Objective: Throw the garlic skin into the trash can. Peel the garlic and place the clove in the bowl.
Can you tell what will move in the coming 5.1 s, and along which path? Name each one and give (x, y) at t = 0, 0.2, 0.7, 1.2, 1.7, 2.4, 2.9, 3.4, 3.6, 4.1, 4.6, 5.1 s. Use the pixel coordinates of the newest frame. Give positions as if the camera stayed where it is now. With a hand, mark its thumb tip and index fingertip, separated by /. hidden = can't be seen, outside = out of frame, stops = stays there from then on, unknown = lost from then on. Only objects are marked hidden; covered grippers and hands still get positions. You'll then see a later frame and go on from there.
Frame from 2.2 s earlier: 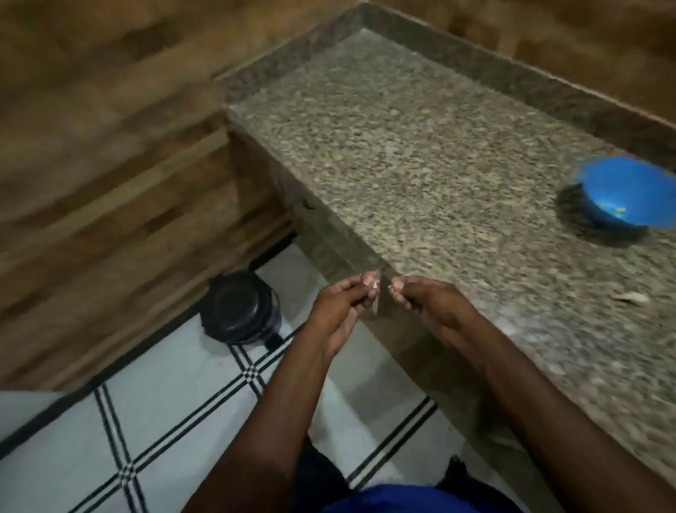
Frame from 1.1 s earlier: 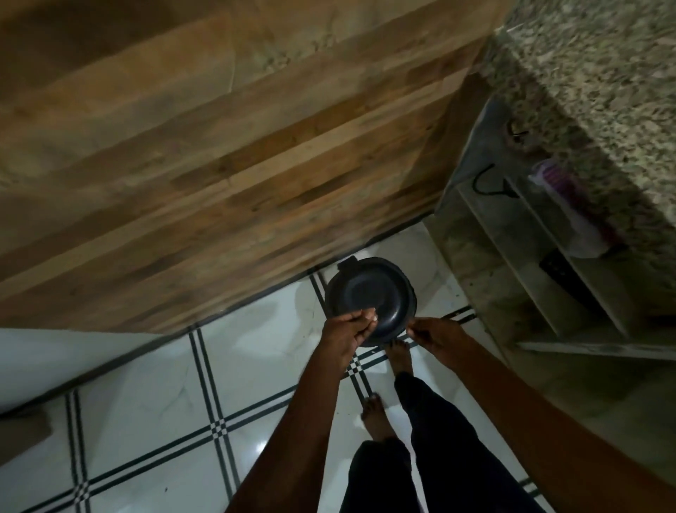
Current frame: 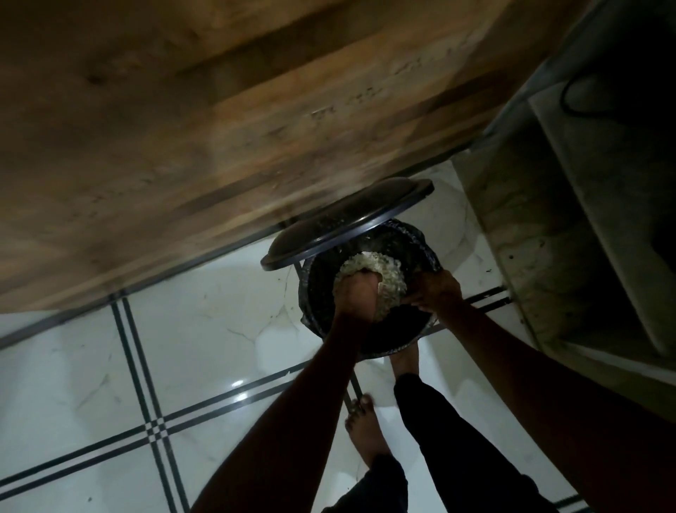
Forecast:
left hand: (368, 283)/(368, 279) (371, 281)/(366, 275) (377, 262)/(392, 268) (404, 265)/(412, 265) unknown
right hand: (411, 280)/(409, 289) (421, 279)/(411, 299) (389, 277)/(380, 285) (413, 284)/(407, 291) unknown

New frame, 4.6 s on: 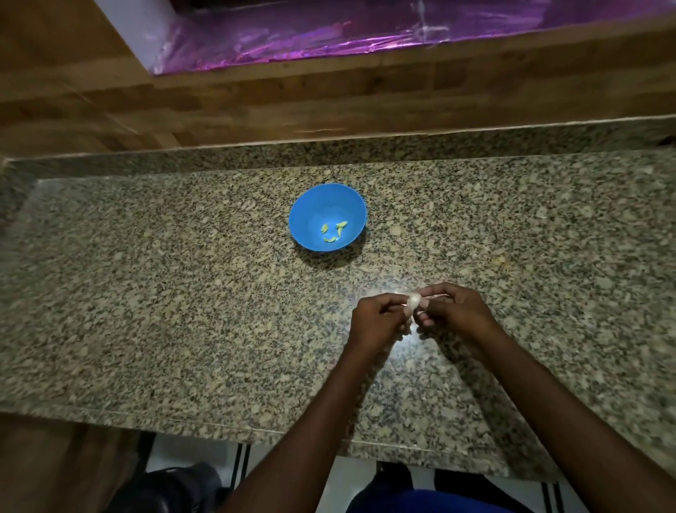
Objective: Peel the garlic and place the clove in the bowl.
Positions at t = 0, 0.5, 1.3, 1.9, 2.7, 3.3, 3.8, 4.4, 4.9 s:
small garlic bulb with stem: (414, 301) (437, 306) (444, 307) (412, 297) stops
small garlic clove: hidden hidden hidden (458, 319) (451, 322) (445, 324) (459, 330) stops
left hand: (408, 310)/(413, 306) (437, 316)/(435, 307) (448, 317)/(448, 313) (389, 314)/(391, 300) (415, 351)/(399, 315) (417, 337)/(415, 325) (455, 329)/(453, 333) (449, 330)/(452, 338) (446, 326)/(449, 329)
right hand: (420, 304)/(421, 300) (442, 311)/(441, 304) (451, 316)/(449, 308) (459, 327)/(458, 323) (457, 348)/(456, 344) (450, 324)/(448, 327) (461, 328)/(463, 339) (470, 329)/(474, 340) (468, 331)/(461, 339)

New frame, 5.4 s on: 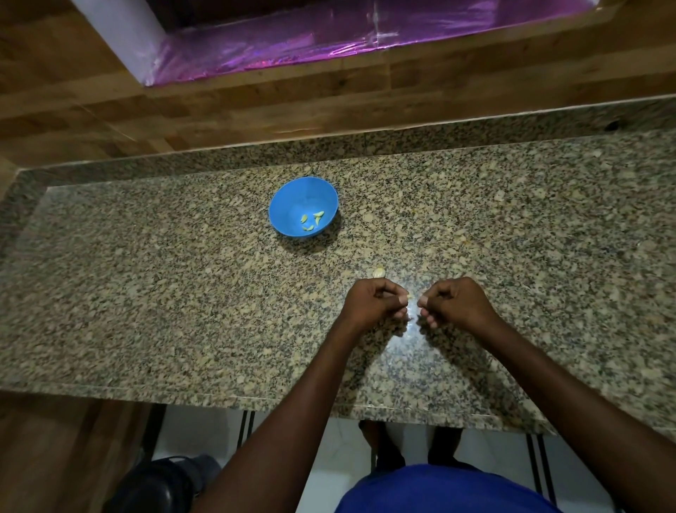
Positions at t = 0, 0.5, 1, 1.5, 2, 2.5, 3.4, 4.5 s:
right hand: (423, 301)/(425, 308) (416, 297)/(418, 303) (418, 295)/(417, 295) (421, 294)/(417, 298) (421, 294)/(420, 298) (422, 299)/(422, 298) (415, 302)/(420, 307) (420, 297)/(422, 299)

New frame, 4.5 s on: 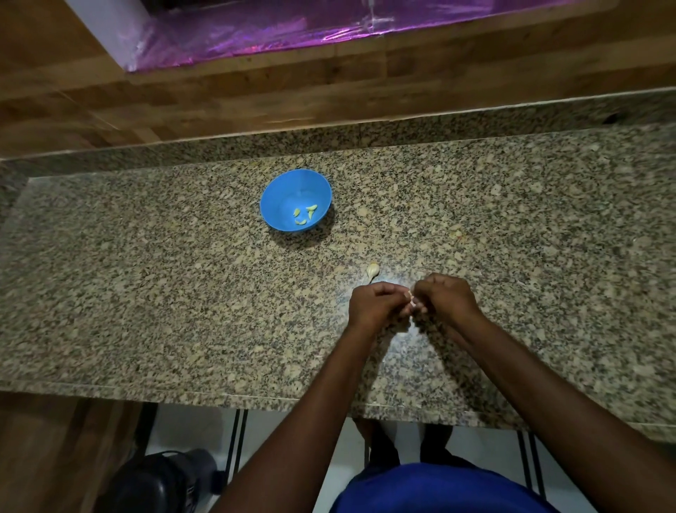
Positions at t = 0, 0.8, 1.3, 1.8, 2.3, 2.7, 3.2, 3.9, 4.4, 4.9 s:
small garlic clove: (411, 297) (413, 294) (413, 293) (409, 284) (405, 272) (414, 269) (420, 278) (408, 274) (394, 275) (401, 272)
papery garlic skin: hidden hidden hidden hidden (423, 296) (428, 286) (429, 275) (426, 291) (437, 294) (443, 301)
left hand: (408, 298)/(408, 296) (406, 291)/(411, 289) (408, 291)/(410, 290) (403, 285)/(405, 283) (401, 274)/(404, 269) (406, 271)/(414, 267) (413, 279)/(417, 275) (401, 272)/(408, 268) (390, 274)/(395, 268) (418, 290)/(410, 260)
right hand: (415, 294)/(416, 296) (423, 296)/(418, 309) (417, 298)/(413, 304) (423, 292)/(416, 302) (427, 296)/(420, 299) (433, 289)/(424, 294) (424, 281)/(428, 289) (427, 294)/(426, 299) (431, 301)/(433, 306) (440, 312)/(441, 316)

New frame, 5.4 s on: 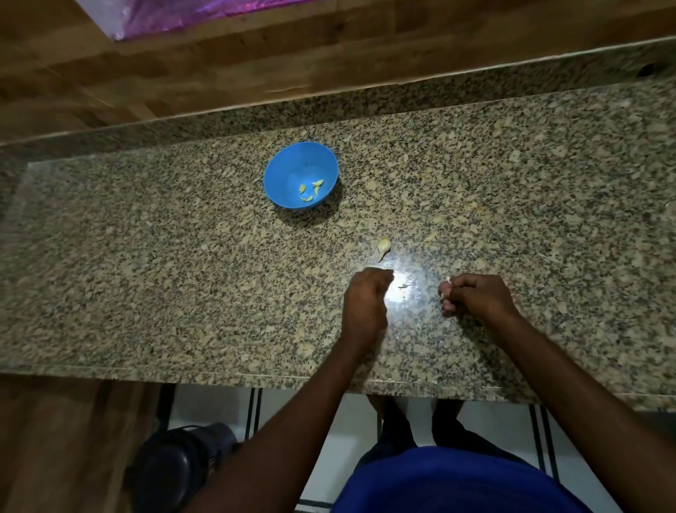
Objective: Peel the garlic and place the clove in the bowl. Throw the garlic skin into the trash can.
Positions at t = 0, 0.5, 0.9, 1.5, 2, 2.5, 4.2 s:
papery garlic skin: (448, 280) (439, 287) (426, 299) (409, 310) (252, 366) outside hidden
left hand: (384, 279)/(388, 277) (400, 316)/(406, 311) (372, 313)/(376, 315) (371, 326)/(375, 333) (223, 377)/(223, 377) outside (150, 463)/(156, 454)
right hand: (445, 294)/(447, 296) (438, 302)/(440, 302) (426, 314)/(425, 313) (413, 320)/(411, 318) (259, 377)/(258, 376) outside unknown

